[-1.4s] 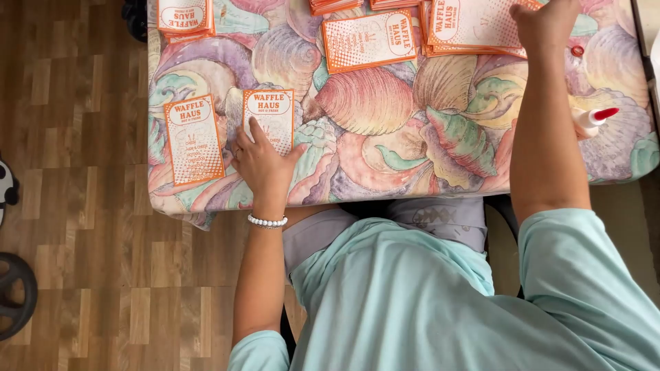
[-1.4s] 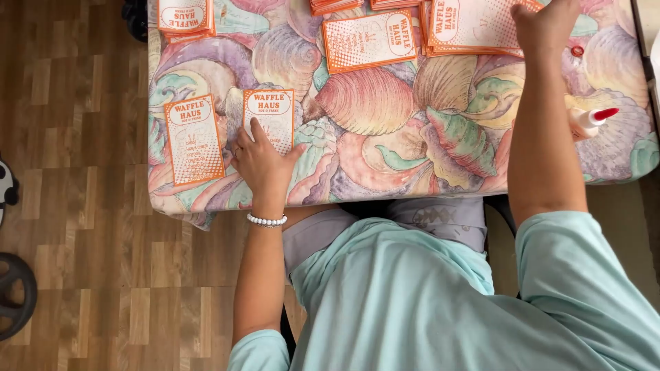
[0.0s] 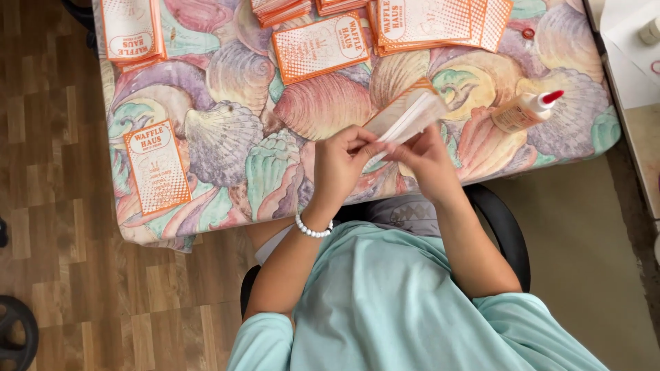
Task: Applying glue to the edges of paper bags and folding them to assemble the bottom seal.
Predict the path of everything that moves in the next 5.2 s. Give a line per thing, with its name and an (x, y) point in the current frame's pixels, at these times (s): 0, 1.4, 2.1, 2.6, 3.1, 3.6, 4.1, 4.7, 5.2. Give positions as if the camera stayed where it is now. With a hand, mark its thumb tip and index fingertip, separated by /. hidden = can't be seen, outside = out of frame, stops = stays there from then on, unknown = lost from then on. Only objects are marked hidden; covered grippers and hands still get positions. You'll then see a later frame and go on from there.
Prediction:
orange and white Waffle Haus paper bag: (404, 121) (381, 128) (411, 116) (410, 116) (406, 116) (399, 113) stops
white glue bottle with red tip: (522, 112) (522, 112) (522, 112) (524, 114) (420, 143) (434, 141) (422, 145) (405, 151) (376, 156)
left hand: (383, 144)/(375, 142) (367, 141)/(356, 121) (391, 178)/(393, 159) (382, 178)/(384, 167) (377, 176)/(376, 173) (366, 186)/(372, 179) (366, 180)/(374, 161) (356, 170)/(361, 156) (353, 170)/(360, 156)
right hand: (381, 157)/(400, 114) (413, 142)/(413, 137) (453, 134)/(490, 106) (504, 120)/(518, 121) (411, 160)/(429, 136) (434, 158)/(463, 129) unknown

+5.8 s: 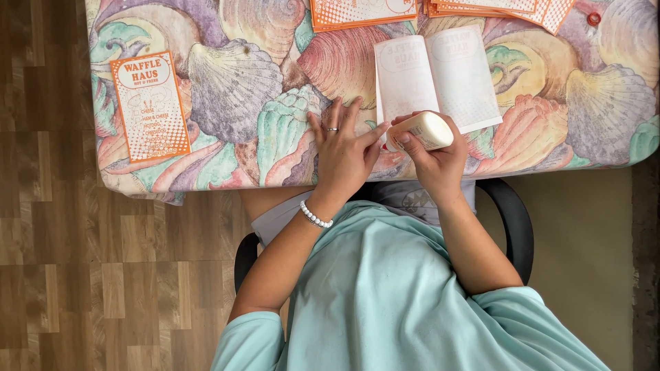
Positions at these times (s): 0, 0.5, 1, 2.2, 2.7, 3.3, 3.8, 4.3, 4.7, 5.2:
white glue bottle with red tip: (420, 133) (417, 135) (419, 136) (415, 132) (433, 130) (464, 126) (488, 125) (516, 120) (535, 119) (560, 116)
right hand: (398, 133)/(414, 113) (393, 134)/(409, 117) (397, 134)/(414, 117) (395, 130)/(410, 114) (415, 127)/(430, 112) (448, 120)/(463, 107) (473, 117)/(491, 103) (509, 110)/(525, 105) (530, 107)/(547, 103) (557, 102)/(569, 103)

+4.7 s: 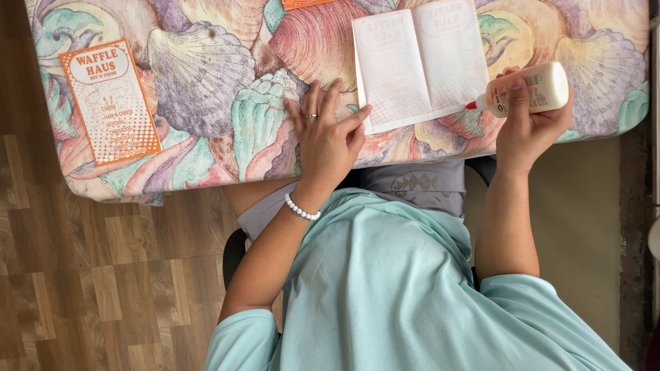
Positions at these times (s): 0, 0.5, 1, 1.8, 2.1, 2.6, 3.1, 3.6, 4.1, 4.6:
white glue bottle with red tip: (525, 91) (550, 86) (627, 113) (434, 104) (418, 100) (410, 101) (408, 100) (406, 88) (402, 77) (396, 40)
left hand: (358, 125)/(372, 111) (358, 126)/(371, 111) (356, 124)/(353, 89) (372, 124)/(370, 106) (372, 126)/(368, 98) (373, 134)/(323, 86) stops
right hand: (519, 79)/(536, 73) (547, 71)/(560, 72) outside/(654, 86) (420, 99)/(432, 82) (398, 97)/(413, 78) (388, 100)/(403, 80) (380, 100)/(398, 80) (381, 86)/(397, 69) (382, 72)/(396, 65) (375, 32)/(389, 29)

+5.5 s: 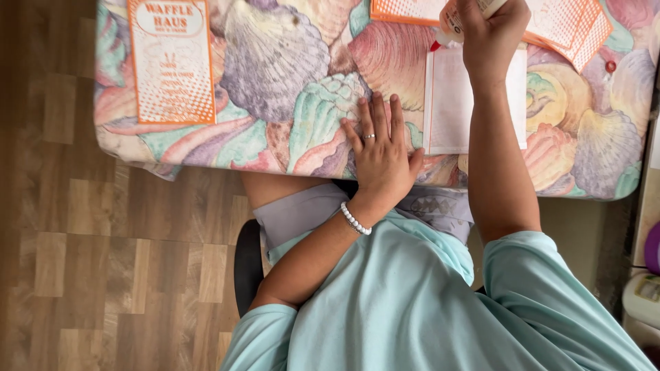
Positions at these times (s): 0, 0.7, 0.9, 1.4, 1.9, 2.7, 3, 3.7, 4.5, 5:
orange and white Waffle Haus paper bag: (466, 101) (458, 100) (452, 101) (427, 80) (434, 119) (407, 116) stops
white glue bottle with red tip: (466, 12) (612, 145) (604, 152) (585, 131) stops
left hand: (420, 149)/(394, 96) (455, 76)/(503, 6) (454, 75)/outside (397, 72)/(411, 45) (392, 109)/(399, 61) (369, 146)/(375, 145) (369, 144)/(373, 137) (366, 147)/(375, 146) (375, 168)/(382, 144) (387, 165)/(391, 143)
right hand: outside/(493, 26) (628, 144)/(612, 136) (615, 157)/(606, 143) (565, 134)/(601, 131) (559, 136)/(626, 123) (425, 150)/(418, 151) (424, 150)/(414, 151) (425, 152)/(409, 152) stops

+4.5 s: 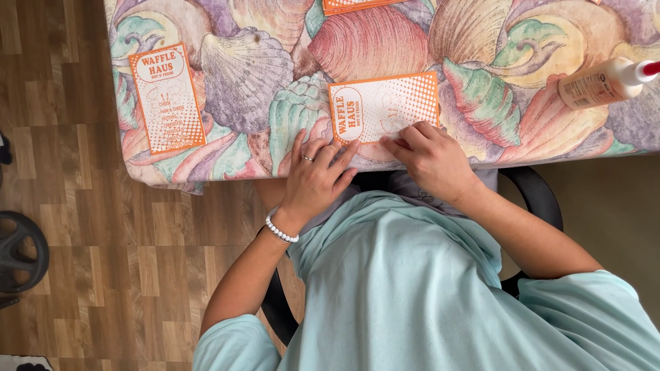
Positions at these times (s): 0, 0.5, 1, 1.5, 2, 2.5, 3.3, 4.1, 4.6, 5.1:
orange and white Waffle Haus paper bag: (384, 107) (384, 108) (384, 107) (384, 107) (384, 107) (383, 110) (434, 164) (433, 180) (434, 172) (423, 166)
left hand: (355, 168)/(357, 143) (364, 163)/(365, 141) (371, 173)/(368, 139) (375, 174)/(376, 141) (382, 170)/(379, 140) (410, 113)/(413, 65) (419, 143)/(408, 130) (406, 147)/(403, 143) (434, 147)/(405, 84) (419, 143)/(390, 80)
right hand: (401, 145)/(388, 145) (400, 146)/(389, 146) (403, 145)/(399, 145) (407, 143)/(403, 145) (428, 144)/(419, 145) (480, 131)/(476, 127) (463, 141)/(472, 129) (472, 134)/(477, 131) (462, 136)/(465, 132) (432, 142)/(470, 79)

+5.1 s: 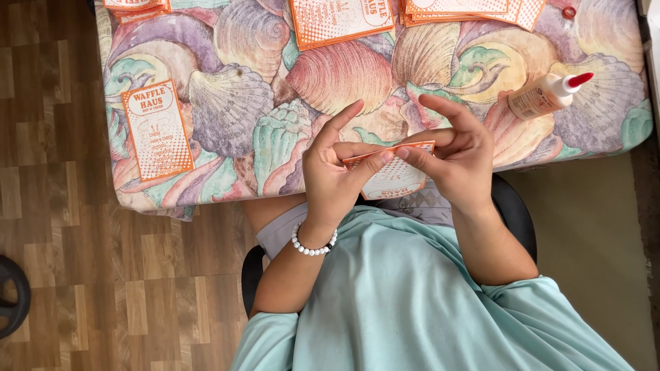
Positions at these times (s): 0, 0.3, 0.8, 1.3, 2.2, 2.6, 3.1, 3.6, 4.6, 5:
orange and white Waffle Haus paper bag: (392, 173) (397, 170) (377, 169) (354, 145) (380, 153) (387, 145) (385, 152) (394, 138) (347, 141) (344, 139)
left hand: (386, 152)/(355, 99) (367, 156)/(334, 104) (344, 152)/(313, 110) (318, 139)/(287, 108) (323, 126)/(321, 124) (318, 129)/(315, 132) (314, 133)/(310, 137) (343, 135)/(327, 111) (297, 129)/(258, 90) (290, 132)/(244, 89)
right hand: (398, 151)/(425, 95) (405, 149)/(433, 95) (428, 129)/(465, 72) (374, 134)/(382, 81) (425, 137)/(454, 61) (448, 117)/(497, 56) (444, 113)/(479, 62) (434, 106)/(467, 51) (460, 107)/(466, 109) (397, 123)/(394, 104)

